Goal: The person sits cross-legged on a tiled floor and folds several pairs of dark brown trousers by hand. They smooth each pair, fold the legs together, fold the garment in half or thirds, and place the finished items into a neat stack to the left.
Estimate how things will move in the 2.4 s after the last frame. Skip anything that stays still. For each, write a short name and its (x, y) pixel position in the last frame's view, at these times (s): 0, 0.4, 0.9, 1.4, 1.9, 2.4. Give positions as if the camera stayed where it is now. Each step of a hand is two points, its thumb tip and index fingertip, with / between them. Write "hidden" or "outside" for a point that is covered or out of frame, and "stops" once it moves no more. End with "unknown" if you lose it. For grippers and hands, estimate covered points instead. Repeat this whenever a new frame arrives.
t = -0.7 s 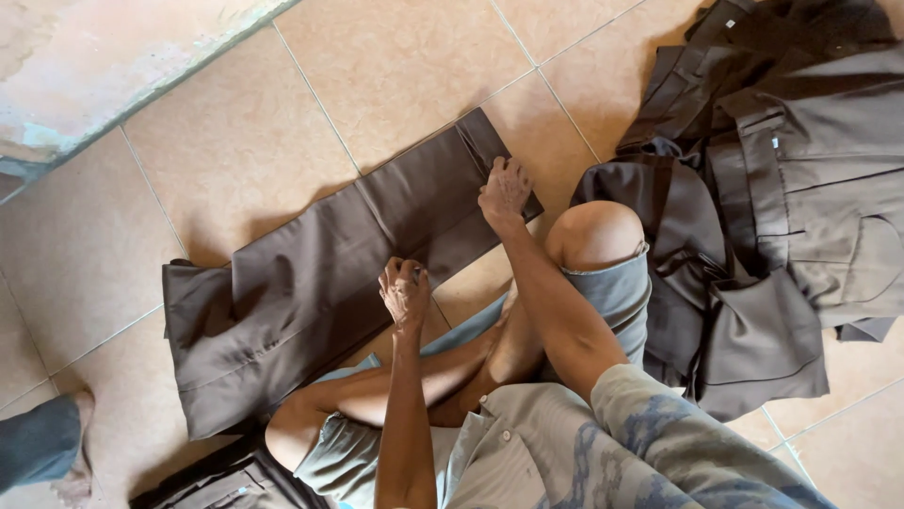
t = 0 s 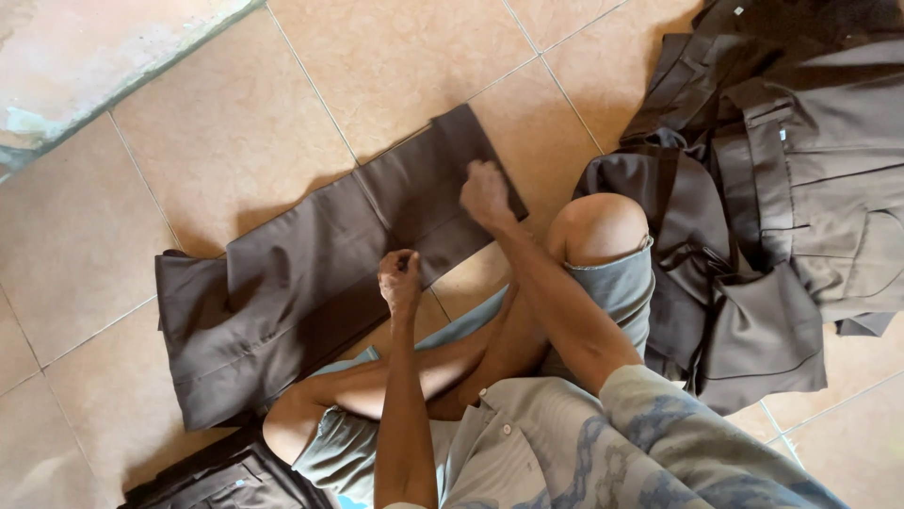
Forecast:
dark brown trousers: (332, 269) (325, 284) (358, 246) (360, 246) (357, 249) (331, 274)
left hand: (415, 256)/(410, 255) (405, 258)/(399, 251) (399, 281)/(376, 268) (445, 284)/(443, 275) (436, 274)/(432, 275) (444, 284)/(438, 264)
right hand: (472, 190)/(471, 186) (464, 180)/(482, 174) (467, 191)/(484, 165) (491, 164)/(491, 157) (487, 169)/(488, 162) (371, 224)/(363, 220)

